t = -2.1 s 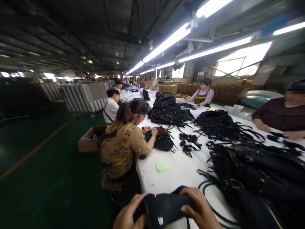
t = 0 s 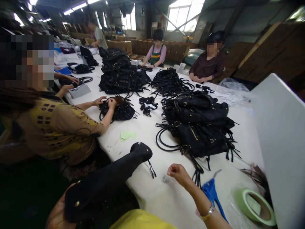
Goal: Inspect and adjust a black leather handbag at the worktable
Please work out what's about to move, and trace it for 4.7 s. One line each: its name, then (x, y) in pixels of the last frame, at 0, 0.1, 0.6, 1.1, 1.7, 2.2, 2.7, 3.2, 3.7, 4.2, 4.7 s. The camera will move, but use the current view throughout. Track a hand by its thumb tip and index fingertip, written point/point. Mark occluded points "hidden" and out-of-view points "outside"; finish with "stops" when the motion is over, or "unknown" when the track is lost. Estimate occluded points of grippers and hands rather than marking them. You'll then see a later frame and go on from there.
black leather handbag: (107, 184) (108, 186) (111, 188) (116, 188) (113, 194) (113, 195) (122, 195) (123, 210) (140, 167) (123, 187) (107, 207)
small scrap of protective film: (167, 174) (166, 178) (165, 179) (165, 179) (165, 179) (165, 179) hidden hidden hidden hidden hidden
left hand: (72, 196)/(74, 186) (76, 197)/(76, 184) (78, 199)/(80, 188) (81, 206)/(82, 193) (79, 204)/(82, 194) (79, 204)/(81, 192) (90, 208)/(91, 206) outside unknown
right hand: (168, 173)/(170, 174) (168, 177)/(168, 178) (167, 167)/(169, 172) (150, 153)/(150, 154) (165, 165)/(166, 167) (171, 179)/(168, 185) (167, 164)/(163, 167) (153, 172)/(153, 172) (156, 170)/(152, 165) (144, 149)/(132, 154) (129, 148)/(117, 158)

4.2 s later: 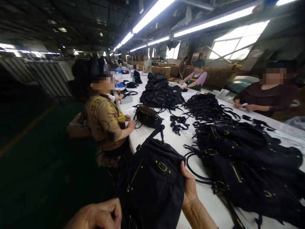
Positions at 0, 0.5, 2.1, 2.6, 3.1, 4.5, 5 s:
black leather handbag: (155, 184) (138, 195) (100, 181) (103, 201) (93, 206) (87, 208) (89, 208)
right hand: (179, 160)/(166, 161) (164, 154)/(151, 159) (121, 222)/(121, 198) (130, 185)/(127, 203) (123, 205)/(120, 188) (139, 175)/(134, 170) (120, 189)/(120, 192)

